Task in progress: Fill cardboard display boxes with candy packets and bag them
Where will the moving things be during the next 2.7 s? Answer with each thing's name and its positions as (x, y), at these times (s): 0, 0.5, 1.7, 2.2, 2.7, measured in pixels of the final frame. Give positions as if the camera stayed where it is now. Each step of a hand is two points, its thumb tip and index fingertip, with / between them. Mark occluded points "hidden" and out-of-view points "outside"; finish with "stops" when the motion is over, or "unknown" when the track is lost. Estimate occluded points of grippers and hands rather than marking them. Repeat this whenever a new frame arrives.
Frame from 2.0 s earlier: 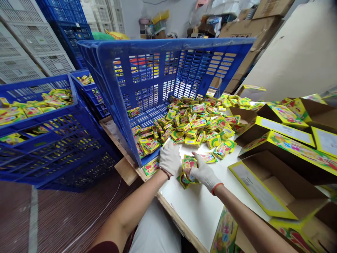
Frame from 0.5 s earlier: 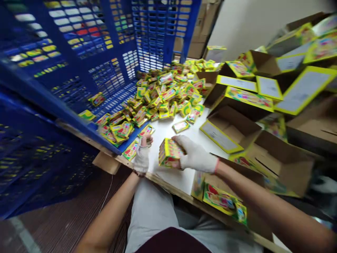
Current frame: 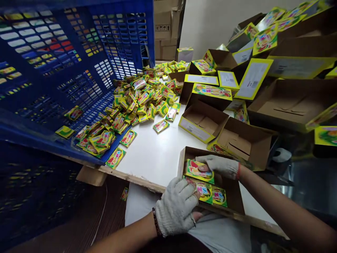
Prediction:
stack of candy packets: (199, 171) (190, 169) hidden hidden hidden
left hand: (205, 218)/(201, 196) (168, 139)/(163, 130) (202, 171)/(203, 166) (203, 169)/(202, 163) (200, 166)/(201, 159)
right hand: (199, 171)/(192, 169) (191, 172)/(182, 164) (190, 152)/(193, 152) unknown

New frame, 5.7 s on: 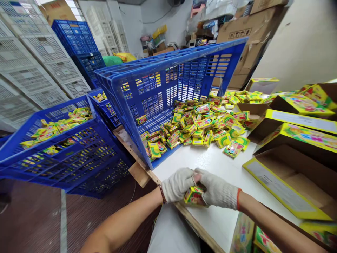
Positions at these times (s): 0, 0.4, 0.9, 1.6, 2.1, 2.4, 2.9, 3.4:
stack of candy packets: (195, 194) (195, 192) (189, 182) (191, 183) (189, 181) (244, 186) (303, 244) (291, 236)
display box with candy packets: (269, 233) (269, 233) (269, 233) (269, 233) (269, 233) (269, 233) outside outside
left hand: (191, 178)/(195, 179) (173, 139)/(173, 135) (180, 147)/(180, 149) (186, 164)/(186, 165) (179, 159)/(184, 159) (200, 179)/(206, 183) outside outside
right hand: (200, 200)/(190, 184) (203, 197)/(193, 185) (196, 189)/(185, 173) (198, 195)/(192, 165) (188, 191)/(183, 168) (250, 200)/(228, 169) outside/(285, 216) (290, 236)/(271, 223)

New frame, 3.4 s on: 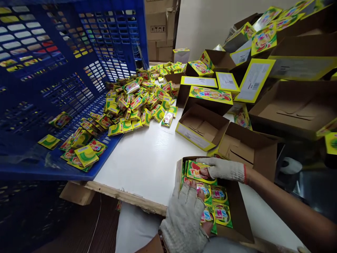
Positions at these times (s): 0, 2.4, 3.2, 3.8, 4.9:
display box with candy packets: (213, 198) (210, 195) (208, 197) (203, 195) (200, 190)
left hand: (213, 227)/(203, 191) (152, 122)/(152, 117) (201, 180)/(201, 164) (201, 182)/(202, 164) (201, 184)/(202, 166)
right hand: (197, 174)/(192, 168) (216, 173)/(212, 167) (222, 175)/(216, 167) (219, 171)/(212, 166) (207, 185)/(200, 174)

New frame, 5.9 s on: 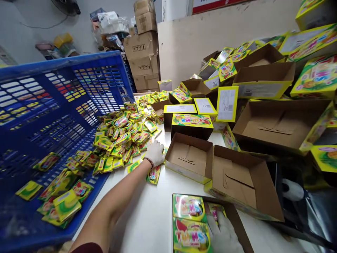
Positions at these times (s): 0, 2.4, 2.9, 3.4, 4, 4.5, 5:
yellow printed display box: (192, 125) (192, 125) (192, 125) (192, 125) (192, 125) (192, 125) (175, 133)
candy packet: hidden (215, 231) (233, 230) (212, 224) hidden hidden hidden
candy packet: hidden hidden hidden (136, 202) (178, 223) (231, 233) (216, 218)
right hand: (216, 229)/(201, 212) (216, 241)/(212, 239) (233, 229)/(233, 227) (216, 238)/(209, 227) (209, 228)/(199, 215) (249, 242)/(236, 225) (224, 221)/(213, 204)

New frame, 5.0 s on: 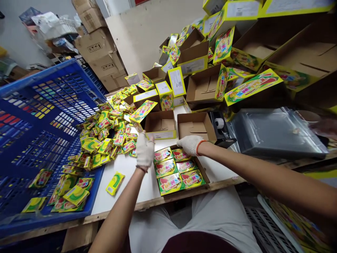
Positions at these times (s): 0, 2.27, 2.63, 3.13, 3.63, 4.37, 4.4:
candy packet: hidden (174, 154) (191, 178) stops
candy packet: (115, 183) (115, 183) (118, 178) (136, 172) (164, 169) (186, 164) (186, 164)
left hand: (153, 138)/(150, 133) (156, 155)/(159, 151) (123, 175)/(117, 170) (136, 165)/(137, 160) (161, 157)/(164, 154) (145, 158)/(143, 151) (145, 158)/(143, 150)
right hand: (184, 153)/(179, 149) (176, 158)/(170, 153) (193, 177)/(191, 177) (192, 179)/(185, 175) (190, 175)/(185, 173) (182, 167)/(180, 165) (182, 167)/(180, 165)

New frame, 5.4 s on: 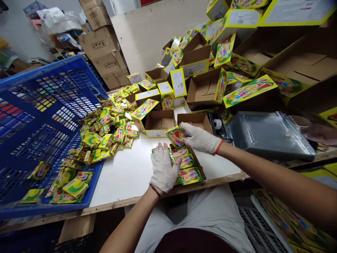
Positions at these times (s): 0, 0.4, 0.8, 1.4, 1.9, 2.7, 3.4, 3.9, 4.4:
candy packet: (176, 136) (179, 151) hidden hidden hidden hidden hidden hidden hidden
candy packet: hidden hidden hidden (138, 137) (175, 154) (184, 175) (186, 175) stops
candy packet: hidden hidden hidden hidden hidden (124, 141) (188, 151) (182, 162) (181, 161)
left hand: (181, 159)/(170, 146) (178, 168)/(169, 153) (164, 153)/(161, 144) (137, 141)/(134, 137) (169, 158)/(165, 141) (127, 145)/(121, 135) (181, 160)/(182, 140) (131, 135)/(125, 135) (134, 142)/(132, 135)
right hand: (179, 140)/(174, 133) (181, 151)/(178, 149) (177, 147)/(177, 149) (178, 156)/(175, 150) (179, 147)/(178, 151) (188, 174)/(183, 165) (187, 147)/(185, 146) (184, 158)/(184, 156) (183, 158)/(180, 155)

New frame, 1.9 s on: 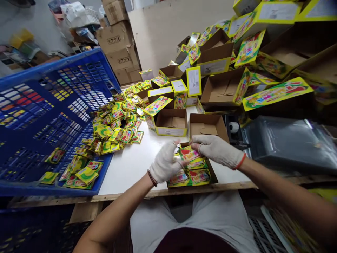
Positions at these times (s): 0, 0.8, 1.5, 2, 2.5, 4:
candy packet: (189, 154) (194, 176) (197, 176) stops
candy packet: hidden (134, 135) (203, 152) (192, 162) stops
candy packet: hidden (140, 137) (140, 137) (140, 137) (144, 134) (190, 150)
left hand: (181, 157)/(178, 139) (137, 140)/(132, 129) (195, 160)/(198, 140) (141, 130)/(135, 130) (144, 138)/(142, 131) (142, 139)/(143, 138)
right hand: (193, 146)/(192, 151) (199, 176)/(193, 165) (202, 147)/(199, 147) (195, 159)/(195, 157) (194, 159)/(191, 156) (197, 154)/(193, 143)

